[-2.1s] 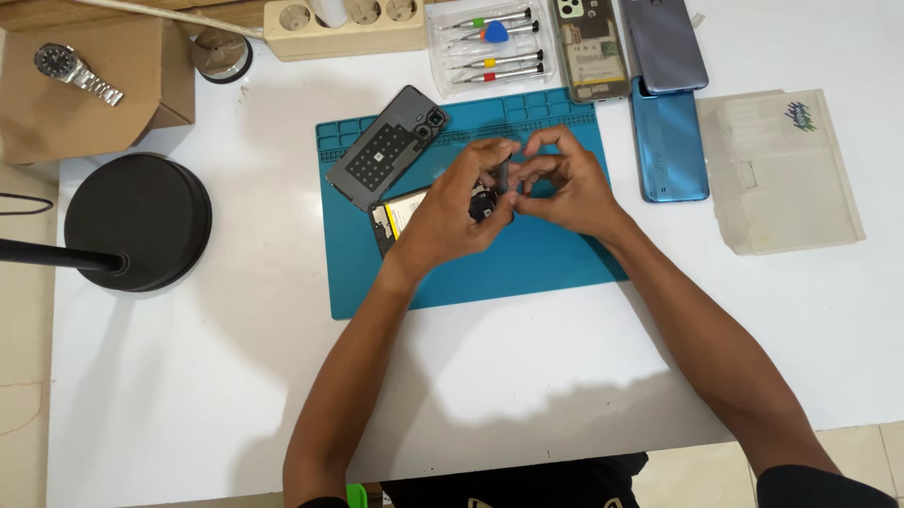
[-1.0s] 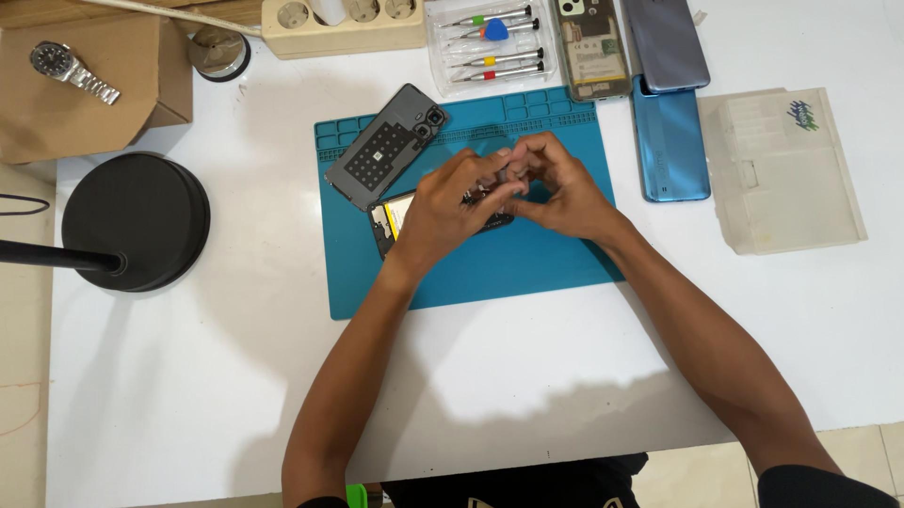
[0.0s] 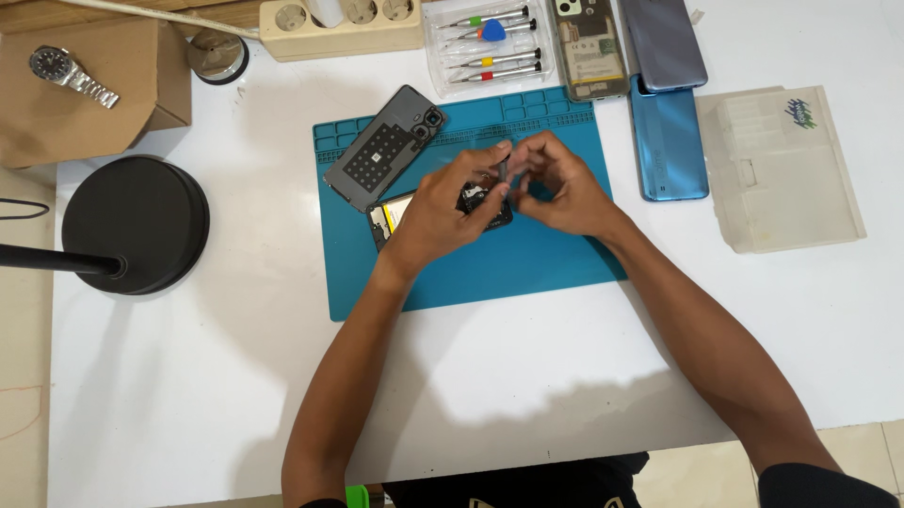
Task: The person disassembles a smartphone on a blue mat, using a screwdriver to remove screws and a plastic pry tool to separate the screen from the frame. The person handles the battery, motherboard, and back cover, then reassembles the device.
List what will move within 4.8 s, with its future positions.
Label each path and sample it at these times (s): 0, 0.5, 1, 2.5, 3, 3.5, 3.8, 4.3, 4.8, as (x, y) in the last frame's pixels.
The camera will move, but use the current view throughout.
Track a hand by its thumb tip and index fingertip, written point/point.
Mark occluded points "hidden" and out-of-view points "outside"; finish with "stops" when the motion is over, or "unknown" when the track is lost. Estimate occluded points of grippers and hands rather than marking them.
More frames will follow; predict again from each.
silver precision screwdriver: (503, 169) (493, 167) (460, 154) (440, 150) (432, 179) (445, 175) (470, 178) (466, 172) (460, 176)
left hand: (509, 194)/(502, 151) (509, 196)/(487, 131) (484, 176)/(436, 117) (463, 164)/(407, 112) (448, 193)/(402, 139) (461, 187)/(426, 135) (472, 198)/(465, 150) (477, 186)/(465, 146) (484, 183)/(458, 146)
right hand: (517, 200)/(516, 164) (532, 173)/(524, 153) (523, 198)/(508, 187) (525, 157)/(523, 144) (532, 158)/(524, 136) (522, 166)/(516, 150) (522, 166)/(513, 153) (500, 207)/(490, 172) (468, 210)/(491, 171)

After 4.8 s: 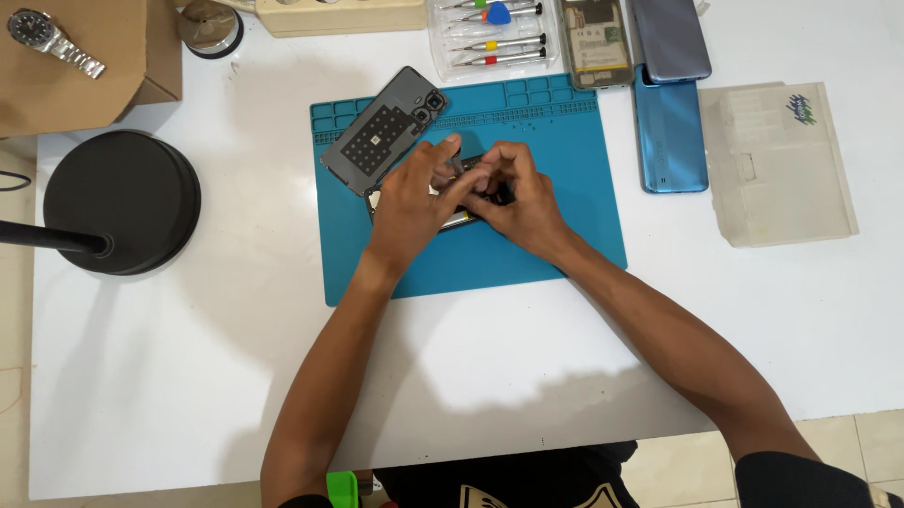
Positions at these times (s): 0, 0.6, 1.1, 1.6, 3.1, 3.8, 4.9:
silver precision screwdriver: (458, 164) (455, 159) (454, 156) (451, 154) (427, 138) (412, 133) (463, 172)
left hand: (481, 172)/(457, 132) (472, 178)/(452, 135) (462, 174)/(449, 133) (455, 177)/(445, 131) (442, 154)/(396, 98) (424, 144)/(373, 95) (470, 195)/(462, 137)
right hand: (464, 199)/(489, 160) (468, 185)/(497, 152) (467, 181)/(493, 163) (468, 187)/(483, 152) (476, 198)/(481, 167) (540, 121)/(541, 113) (487, 196)/(477, 185)

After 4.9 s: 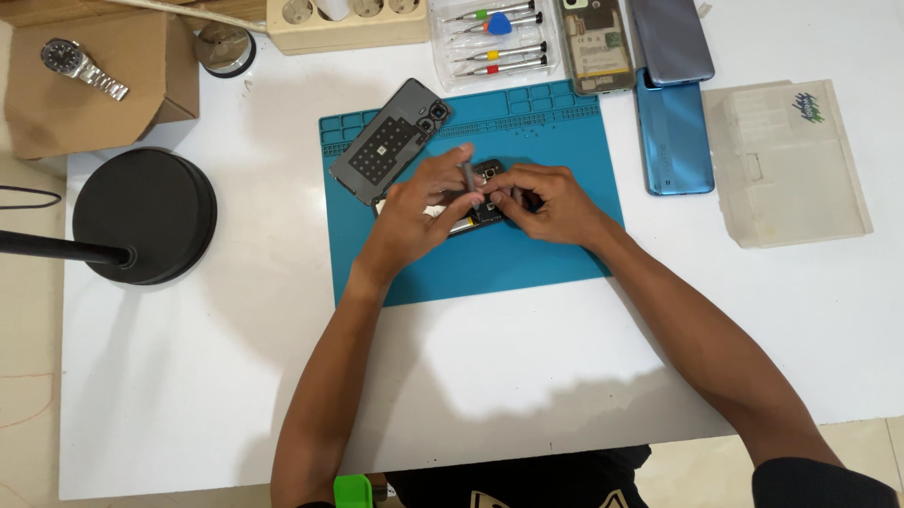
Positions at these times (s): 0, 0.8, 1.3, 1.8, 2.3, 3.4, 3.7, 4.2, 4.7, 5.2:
silver precision screwdriver: (470, 179) (480, 186) (480, 188) (478, 186) (490, 184) (480, 182) (473, 184) (448, 154) (455, 164) (438, 152)
left hand: (478, 202)/(469, 145) (489, 204)/(480, 167) (492, 208)/(481, 171) (491, 203)/(483, 163) (502, 205)/(494, 171) (485, 207)/(483, 159) (488, 213)/(478, 156) (472, 178)/(423, 108) (471, 192)/(438, 121) (456, 173)/(402, 112)
right hand: (495, 202)/(485, 191) (478, 214)/(486, 161) (487, 216)/(490, 164) (488, 215)/(488, 172) (488, 220)/(484, 164) (500, 209)/(493, 172) (520, 173)/(518, 145) (507, 192)/(500, 178) (503, 197)/(494, 188) (487, 222)/(486, 193)

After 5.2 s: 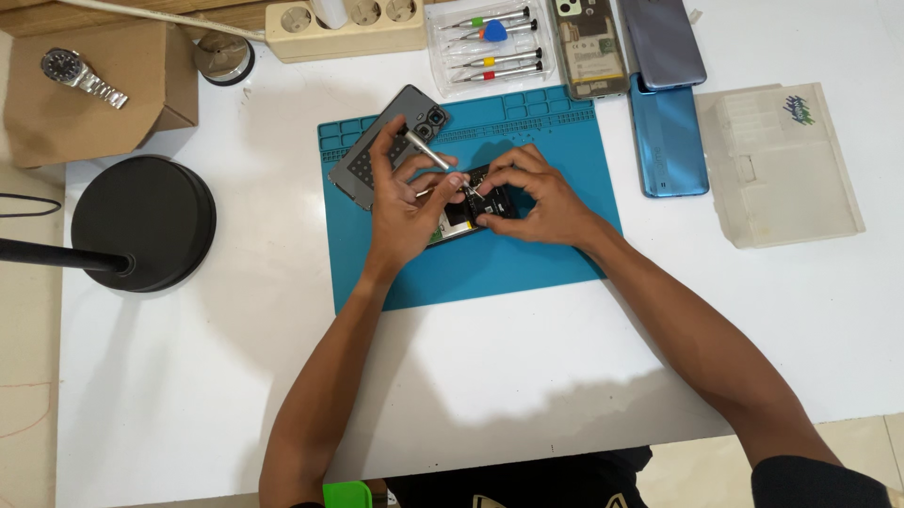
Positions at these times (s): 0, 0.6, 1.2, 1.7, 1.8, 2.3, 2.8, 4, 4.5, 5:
silver precision screwdriver: (435, 158) (419, 151) (445, 165) (469, 182) (472, 183) (498, 197) (491, 195) (482, 187) (483, 189) (476, 191)
left hand: (454, 178)/(399, 118) (441, 171)/(381, 119) (463, 187)/(416, 126) (486, 212)/(458, 142) (487, 214)/(464, 148) (504, 226)/(497, 185) (496, 220)/(494, 174) (493, 208)/(477, 172) (482, 204)/(484, 168) (497, 208)/(482, 171)
right hand: (484, 227)/(483, 198) (525, 150)/(525, 141) (537, 140)/(528, 122) (505, 180)/(496, 174) (505, 181)/(496, 176) (507, 228)/(490, 173) (486, 224)/(493, 183) (494, 215)/(511, 177) (542, 146)/(545, 128) (525, 158)/(527, 148)

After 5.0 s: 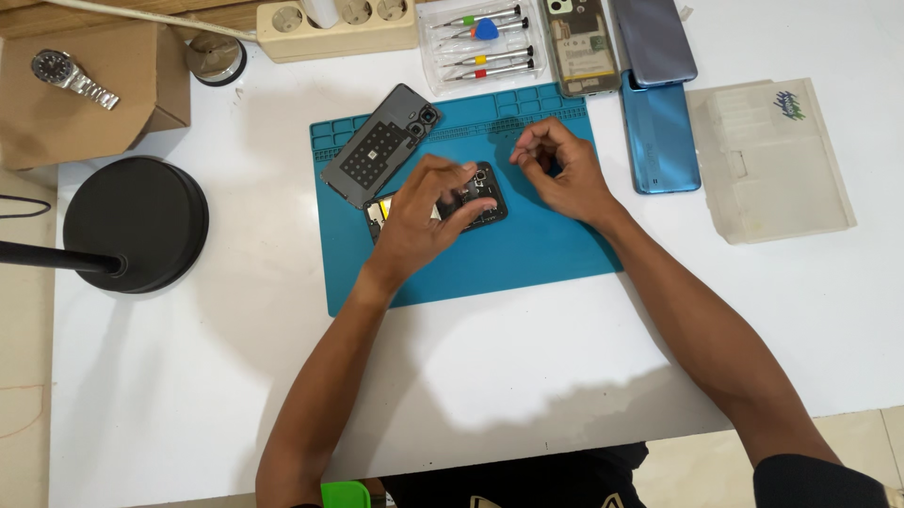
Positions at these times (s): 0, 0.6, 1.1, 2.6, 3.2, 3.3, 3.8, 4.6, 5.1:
silver precision screwdriver: (469, 190) (471, 190) (476, 189) (437, 169) (444, 172) (444, 172) (446, 175) (433, 165) (435, 164)
left hand: (491, 207)/(475, 170) (474, 205)/(474, 170) (486, 211)/(483, 168) (453, 177)/(397, 131) (462, 186)/(413, 131) (462, 186)/(413, 131) (465, 190)/(416, 130) (449, 174)/(394, 128) (454, 178)/(403, 129)
right hand: (519, 157)/(521, 147) (520, 162)/(515, 152) (517, 163)/(514, 153) (490, 218)/(489, 201) (506, 204)/(493, 198) (500, 209)/(491, 202) (499, 212)/(492, 202) (490, 204)/(489, 197) (526, 144)/(531, 101)

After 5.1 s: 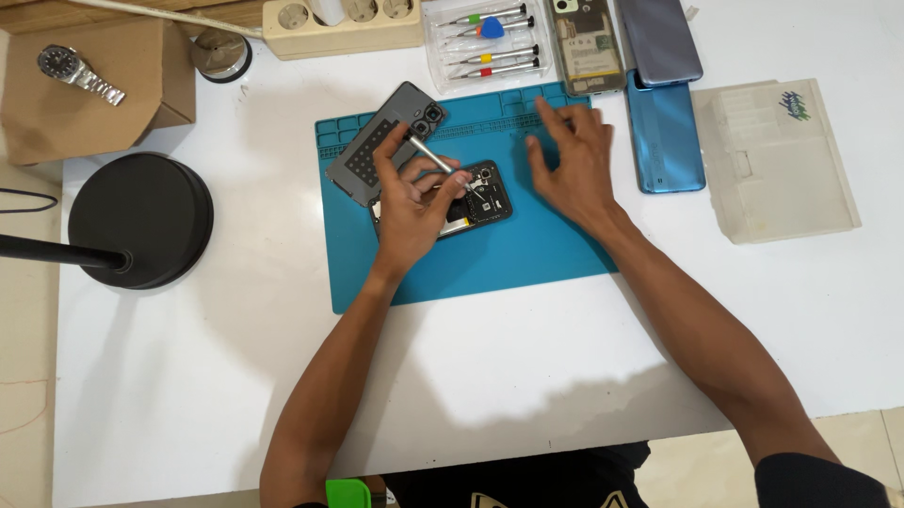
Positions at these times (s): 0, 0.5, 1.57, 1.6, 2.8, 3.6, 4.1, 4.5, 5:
silver precision screwdriver: (439, 162) (466, 170) (492, 192) (492, 193) (489, 187) (492, 187) (495, 188) (495, 186) (458, 168)
left hand: (458, 177)/(407, 127) (488, 197)/(444, 135) (512, 218)/(496, 168) (511, 218)/(495, 166) (496, 205)/(488, 166) (496, 212)/(488, 175) (504, 212)/(498, 169) (502, 215)/(494, 157) (481, 191)/(437, 131)
right hand: (530, 143)/(535, 100) (497, 237)/(483, 150) (524, 217)/(492, 154) (523, 218)/(493, 158) (504, 219)/(505, 175) (498, 218)/(506, 173) (513, 206)/(509, 176) (522, 172)/(524, 154) (520, 183)/(508, 175)

